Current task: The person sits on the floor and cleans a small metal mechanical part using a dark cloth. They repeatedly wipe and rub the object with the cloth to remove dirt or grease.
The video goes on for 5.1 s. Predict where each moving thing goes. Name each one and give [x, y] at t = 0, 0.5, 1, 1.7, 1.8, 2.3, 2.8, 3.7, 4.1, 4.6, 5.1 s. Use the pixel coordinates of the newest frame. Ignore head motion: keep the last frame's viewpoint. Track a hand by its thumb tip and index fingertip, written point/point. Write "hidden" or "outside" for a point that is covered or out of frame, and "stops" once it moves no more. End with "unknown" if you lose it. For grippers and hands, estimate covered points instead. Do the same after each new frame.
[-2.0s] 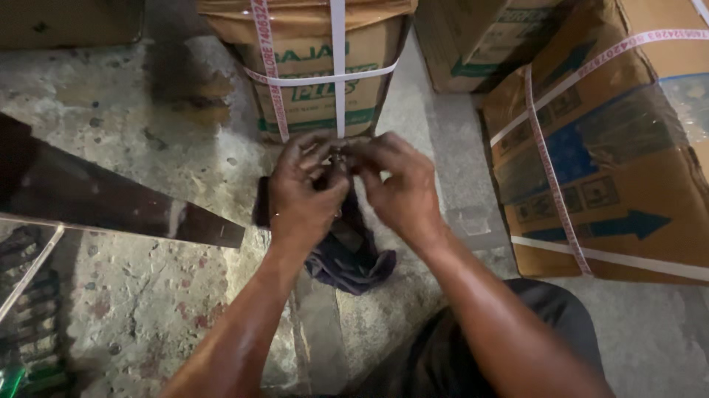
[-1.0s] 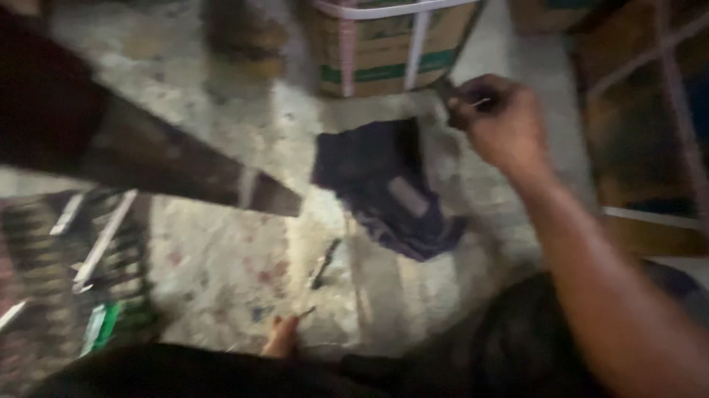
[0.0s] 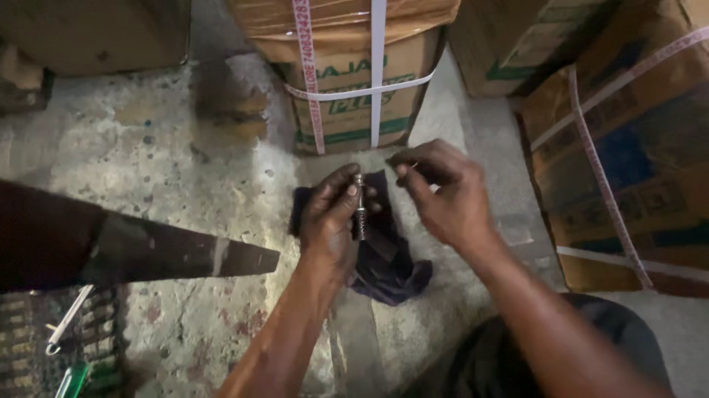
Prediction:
small metal piston rod with spring: [360, 207] [373, 202] [370, 193] [361, 190] [362, 191] [358, 191] [360, 195] [358, 193] [362, 195] [361, 199] [359, 191]
small folded piece of sandpaper: [397, 163] [385, 171] [383, 173] [376, 174] [376, 173] [372, 177] [382, 169] [380, 171] [376, 173] [375, 171] [374, 168]
right hand: [400, 167]/[396, 158] [395, 178]/[390, 168] [393, 178]/[384, 168] [390, 180]/[381, 165] [391, 180]/[381, 166] [390, 183]/[379, 171] [395, 169]/[393, 162] [394, 171]/[393, 164] [388, 172]/[386, 164] stops

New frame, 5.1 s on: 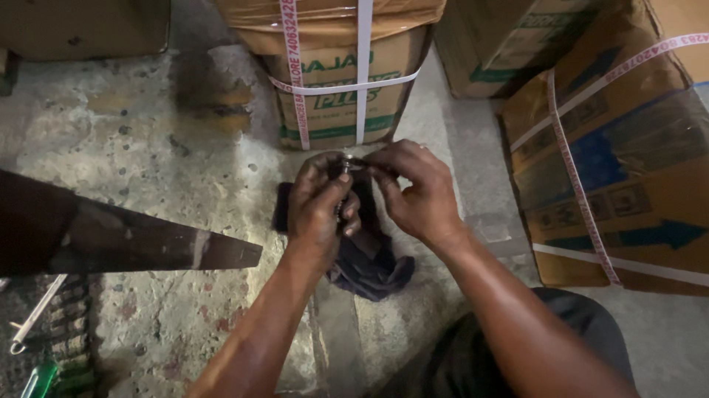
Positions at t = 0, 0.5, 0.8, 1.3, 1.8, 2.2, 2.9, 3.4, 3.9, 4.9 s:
small folded piece of sandpaper: [359, 163] [358, 164] [358, 169] [371, 158] [363, 163] [360, 165] [356, 169] [376, 151] [361, 168] [355, 167]
left hand: [347, 178]/[340, 160] [352, 180]/[344, 163] [350, 176]/[346, 162] [339, 170]/[343, 156] [345, 176]/[346, 162] [343, 174]/[345, 163] [339, 176]/[347, 163] [333, 171]/[340, 163] [341, 174]/[347, 160] [339, 173]/[347, 165]
right hand: [375, 170]/[372, 159] [376, 166]/[369, 156] [372, 167]/[370, 159] [379, 159]/[380, 156] [373, 166]/[373, 158] [372, 168]/[371, 159] [372, 171]/[364, 159] [387, 158]/[387, 150] [369, 176]/[367, 166] [367, 176]/[360, 162]

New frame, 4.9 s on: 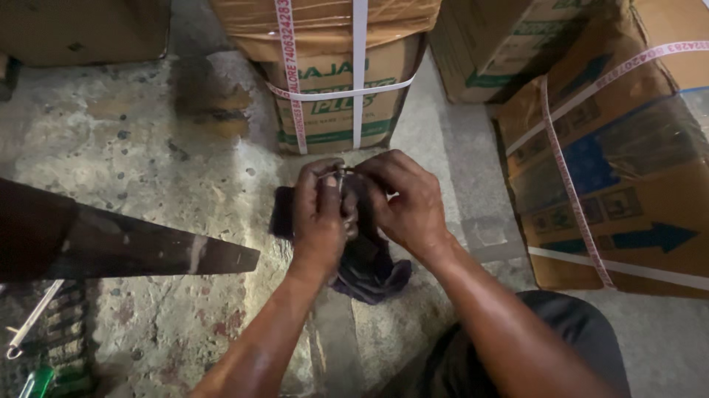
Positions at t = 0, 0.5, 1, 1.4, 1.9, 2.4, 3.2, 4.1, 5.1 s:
small folded piece of sandpaper: [352, 171] [347, 170] [365, 162] [356, 175] [354, 172] [355, 170] [354, 171] [348, 176] [379, 149]
left hand: [336, 177]/[345, 169] [330, 179]/[338, 170] [330, 172]/[335, 167] [330, 173]/[343, 163] [328, 171]/[342, 165] [319, 167]/[334, 161] [333, 175]/[339, 167] [329, 167]/[344, 160] [328, 170]/[336, 159]
right hand: [365, 181]/[357, 167] [362, 183]/[356, 165] [375, 170]/[371, 158] [369, 180]/[366, 169] [366, 180]/[361, 171] [368, 172]/[366, 161] [366, 178]/[358, 164] [364, 181]/[358, 168] [387, 154]/[390, 149]

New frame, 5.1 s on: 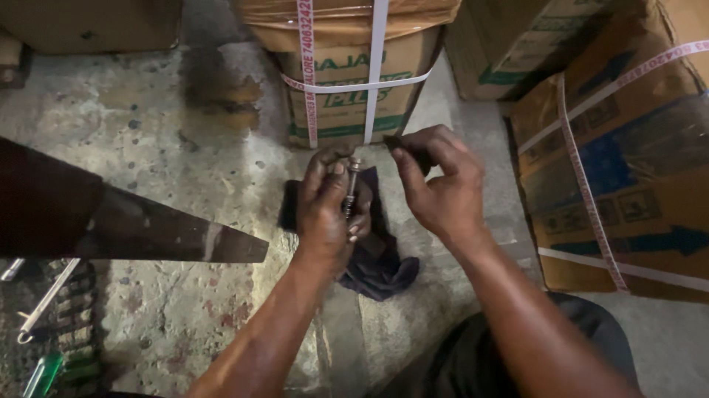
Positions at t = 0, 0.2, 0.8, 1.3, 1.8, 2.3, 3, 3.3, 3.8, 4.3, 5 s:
small metal piston rod with spring: [351, 188] [352, 189] [352, 189] [349, 193] [342, 188] [342, 185] [345, 187] [341, 183] [342, 189] [333, 178] [347, 192]
small folded piece of sandpaper: [392, 144] [380, 162] [369, 171] [358, 173] [364, 166] [366, 161] [366, 163] [359, 163] [363, 164] [378, 160] [368, 165]
left hand: [339, 165]/[348, 154] [337, 166]/[350, 155] [343, 167]/[352, 161] [341, 169]/[351, 163] [335, 166]/[347, 158] [365, 175]/[362, 159] [367, 184]/[369, 170] [344, 166]/[355, 166] [365, 178]/[367, 172] [327, 152]/[349, 157] [366, 195]/[367, 180]
right hand: [400, 150]/[403, 144] [390, 168]/[390, 164] [378, 173]/[373, 167] [377, 178]/[365, 167] [387, 169]/[379, 158] [384, 173]/[374, 148] [379, 178]/[369, 153] [376, 176]/[367, 151] [375, 178]/[369, 155] [387, 169]/[384, 148] [378, 178]/[374, 158]

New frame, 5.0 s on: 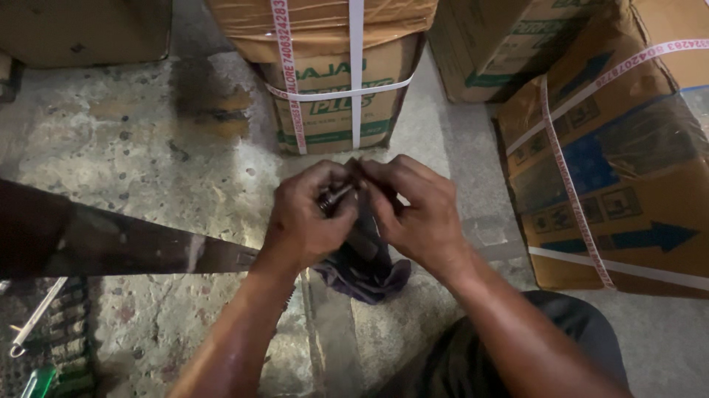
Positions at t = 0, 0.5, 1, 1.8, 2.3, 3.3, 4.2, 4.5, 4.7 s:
small metal piston rod with spring: [336, 197] [334, 193] [316, 171] [340, 190] [343, 193] [339, 187] [342, 196] [342, 196] [338, 173]
small folded piece of sandpaper: [354, 170] [354, 171] [348, 183] [366, 165] [368, 165] [371, 166] [363, 175] [379, 180] [401, 143]
left hand: [355, 199]/[355, 185] [355, 193]/[354, 187] [322, 166]/[328, 155] [363, 190]/[360, 173] [362, 192]/[361, 184] [358, 192]/[351, 184] [363, 205]/[358, 199] [361, 203]/[356, 190] [343, 188]/[343, 159]
right hand: [365, 182]/[360, 163] [362, 185]/[361, 162] [344, 205]/[330, 188] [374, 177]/[376, 158] [372, 179]/[373, 163] [382, 177]/[378, 164] [378, 183]/[368, 173] [390, 177]/[375, 163] [403, 156]/[402, 128]

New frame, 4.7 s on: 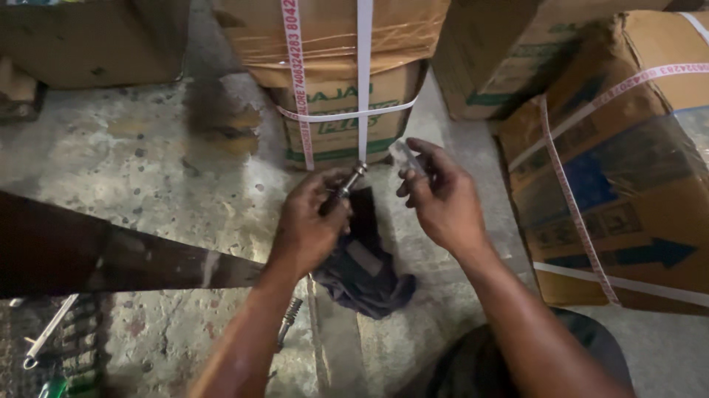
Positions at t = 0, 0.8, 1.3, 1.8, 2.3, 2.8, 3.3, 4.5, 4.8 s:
small folded piece of sandpaper: [405, 159] [370, 181] [359, 204] [367, 173] [359, 201] [358, 192] [362, 174] [354, 195] [365, 176]
left hand: [349, 203]/[350, 175] [345, 194]/[338, 181] [340, 190]/[332, 178] [337, 191]/[334, 183] [337, 189]/[332, 179] [330, 189]/[322, 171] [332, 190]/[328, 179] [328, 188]/[319, 168] [325, 186]/[319, 175]
right hand: [408, 172]/[407, 145] [377, 194]/[371, 175] [367, 208]/[365, 196] [370, 189]/[365, 170] [367, 201]/[361, 179] [370, 198]/[361, 180] [371, 192]/[362, 172] [365, 204]/[358, 179] [367, 200]/[363, 177]

